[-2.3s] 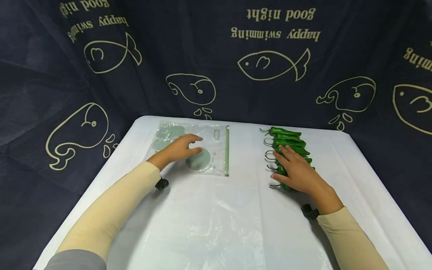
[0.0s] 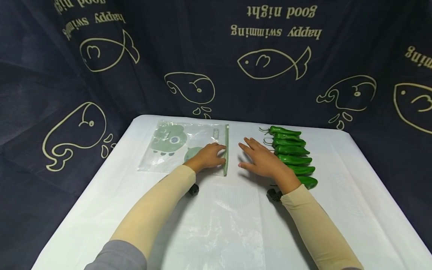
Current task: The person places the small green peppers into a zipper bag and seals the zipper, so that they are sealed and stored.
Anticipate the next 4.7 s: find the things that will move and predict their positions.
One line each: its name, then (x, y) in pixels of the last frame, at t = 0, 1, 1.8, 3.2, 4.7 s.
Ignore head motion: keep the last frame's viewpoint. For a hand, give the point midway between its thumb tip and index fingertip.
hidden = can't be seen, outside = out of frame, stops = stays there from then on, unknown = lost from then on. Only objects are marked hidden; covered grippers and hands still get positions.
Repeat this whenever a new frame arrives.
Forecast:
left hand: (227, 154) (227, 161) (226, 161) (225, 160) (215, 150)
right hand: (240, 155) (228, 152) stops

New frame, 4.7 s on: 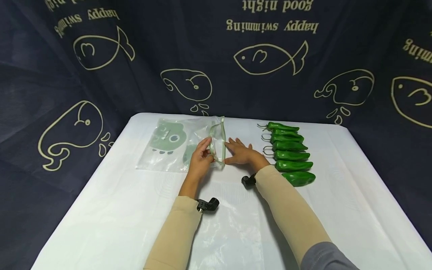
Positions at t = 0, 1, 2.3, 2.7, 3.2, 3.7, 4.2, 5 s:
small green pepper: (298, 178) (298, 178) (298, 178) (298, 178) (292, 179) (292, 179) (291, 179) (274, 175)

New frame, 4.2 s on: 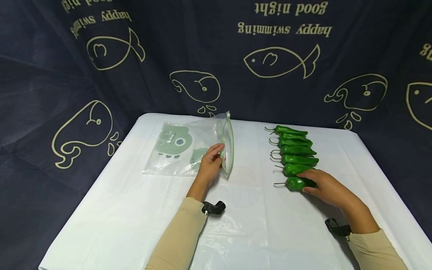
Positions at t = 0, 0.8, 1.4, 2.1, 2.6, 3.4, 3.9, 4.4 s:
small green pepper: (300, 184) (283, 179) (272, 173) (255, 163) (246, 161) (238, 158) (234, 161) (232, 163)
right hand: (302, 185) (285, 179) (273, 174) (255, 165) (245, 162) (236, 159) (230, 163) (229, 163)

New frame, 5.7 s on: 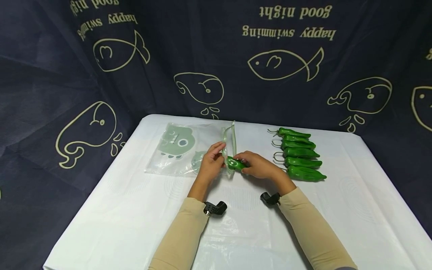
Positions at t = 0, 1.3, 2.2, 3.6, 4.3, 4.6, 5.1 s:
small green pepper: (237, 164) (227, 170) (222, 172) stops
right hand: (238, 165) (230, 168) (230, 172) (271, 167) (298, 172) (304, 174) (304, 175)

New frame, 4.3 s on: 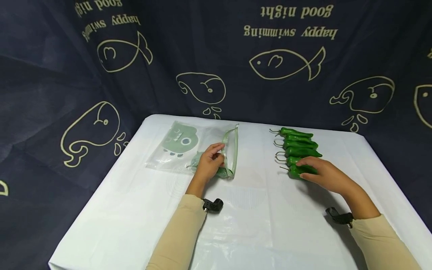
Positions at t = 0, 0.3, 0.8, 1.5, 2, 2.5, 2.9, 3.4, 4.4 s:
small green pepper: (302, 173) (303, 173) (303, 173) (300, 176) (297, 174) (287, 170) (280, 168) (271, 166) (251, 164)
right hand: (300, 171) (306, 173) (306, 175) (301, 177) (297, 175) (287, 172) (280, 170) (271, 169) (251, 167)

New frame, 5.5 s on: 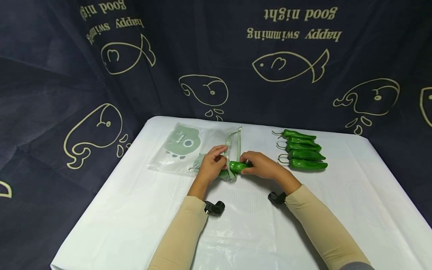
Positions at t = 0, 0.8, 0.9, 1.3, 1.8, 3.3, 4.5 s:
small green pepper: (242, 167) (239, 167) (239, 167) (238, 167) (235, 165) (232, 166) (230, 166)

